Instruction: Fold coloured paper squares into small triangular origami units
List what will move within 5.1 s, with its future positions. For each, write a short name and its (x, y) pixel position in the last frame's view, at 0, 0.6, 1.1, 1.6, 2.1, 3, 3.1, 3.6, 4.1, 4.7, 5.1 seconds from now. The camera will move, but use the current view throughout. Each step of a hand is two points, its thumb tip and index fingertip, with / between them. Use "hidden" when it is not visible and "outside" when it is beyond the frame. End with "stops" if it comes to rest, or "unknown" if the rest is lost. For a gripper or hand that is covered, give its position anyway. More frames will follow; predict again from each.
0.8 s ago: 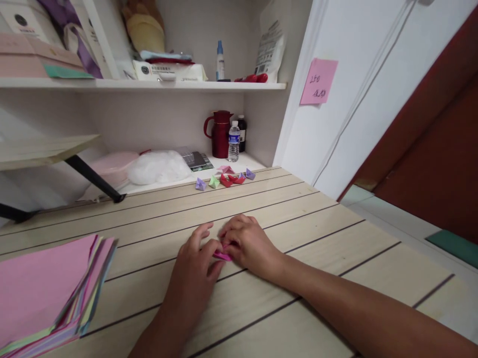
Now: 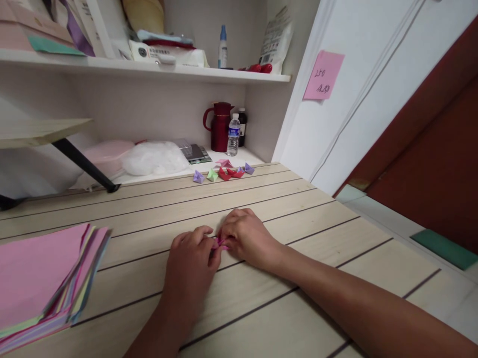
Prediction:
magenta folded origami paper: (220, 244) (222, 245) (225, 244) (227, 246) stops
left hand: (214, 247)/(217, 250) (215, 249)/(218, 249) (215, 248)/(220, 249) (215, 249)/(221, 248) (214, 249)/(222, 245) (219, 255)/(220, 228) (216, 247)/(214, 227) (208, 237)/(208, 229) (215, 253)/(224, 234) (219, 254)/(226, 247) (216, 252)/(226, 237)
right hand: (226, 242)/(223, 246) (226, 245)/(226, 247) (229, 241)/(229, 245) (229, 242)/(228, 245) (248, 229)/(242, 221) (249, 250)/(234, 229) (250, 248)/(237, 231) (247, 246)/(239, 231) (236, 244)/(228, 233) (234, 249)/(232, 253) (237, 246)/(229, 237)

